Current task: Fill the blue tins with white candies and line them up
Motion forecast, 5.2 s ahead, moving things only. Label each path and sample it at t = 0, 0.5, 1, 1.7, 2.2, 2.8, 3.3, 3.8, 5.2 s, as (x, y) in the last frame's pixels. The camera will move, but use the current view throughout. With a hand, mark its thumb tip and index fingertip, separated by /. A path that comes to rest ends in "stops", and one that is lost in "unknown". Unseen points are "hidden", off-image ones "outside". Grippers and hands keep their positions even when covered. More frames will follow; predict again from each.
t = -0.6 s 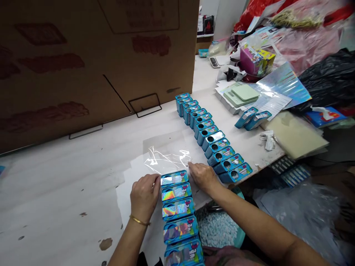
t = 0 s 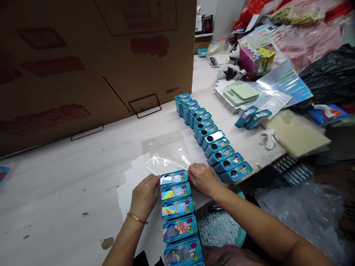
pack of blue tins with holographic labels: (180, 227) (180, 227) (180, 227) (180, 227) (180, 227) (180, 227) (180, 227) (178, 231) (159, 201)
clear plastic bag: (166, 155) (166, 149) (163, 151) (162, 151) (168, 160) (168, 158) (176, 193) (174, 215) (160, 204)
left hand: (158, 180)/(161, 181) (158, 190)/(159, 183) (158, 181)/(160, 177) (161, 182)/(163, 178) (158, 203)/(161, 198) (162, 193)/(162, 186) (163, 243)/(166, 234) unknown
right hand: (190, 170)/(191, 172) (194, 174)/(190, 177) (189, 175)/(185, 172) (187, 172)/(184, 172) (194, 192)/(189, 188) (191, 180)/(191, 184) (207, 231)/(209, 232) (205, 246)/(208, 249) (171, 264)/(171, 263)

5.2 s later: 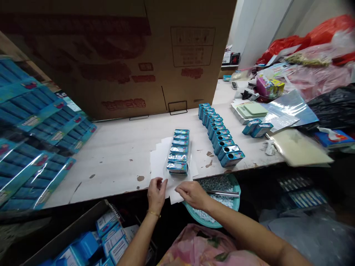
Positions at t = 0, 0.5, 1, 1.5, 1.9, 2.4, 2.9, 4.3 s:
pack of blue tins with holographic labels: (179, 151) (176, 154) (173, 152) (175, 147) (174, 145) (181, 115) (239, 83) (217, 92)
clear plastic bag: (178, 157) (176, 158) (173, 153) (174, 147) (173, 146) (181, 114) (240, 79) (216, 92)
left hand: (167, 178)/(166, 179) (164, 167)/(164, 168) (160, 164)/(157, 165) (162, 159)/(155, 161) (161, 154)/(154, 156) (160, 114)/(155, 113) (219, 79)/(217, 75) (123, 163)/(123, 164)
right hand: (179, 183)/(178, 187) (177, 189)/(170, 182) (188, 131)/(190, 125) (185, 126)/(185, 128) (183, 127)/(183, 128) (200, 105)/(199, 106) (256, 79)/(258, 80) (228, 188)/(222, 190)

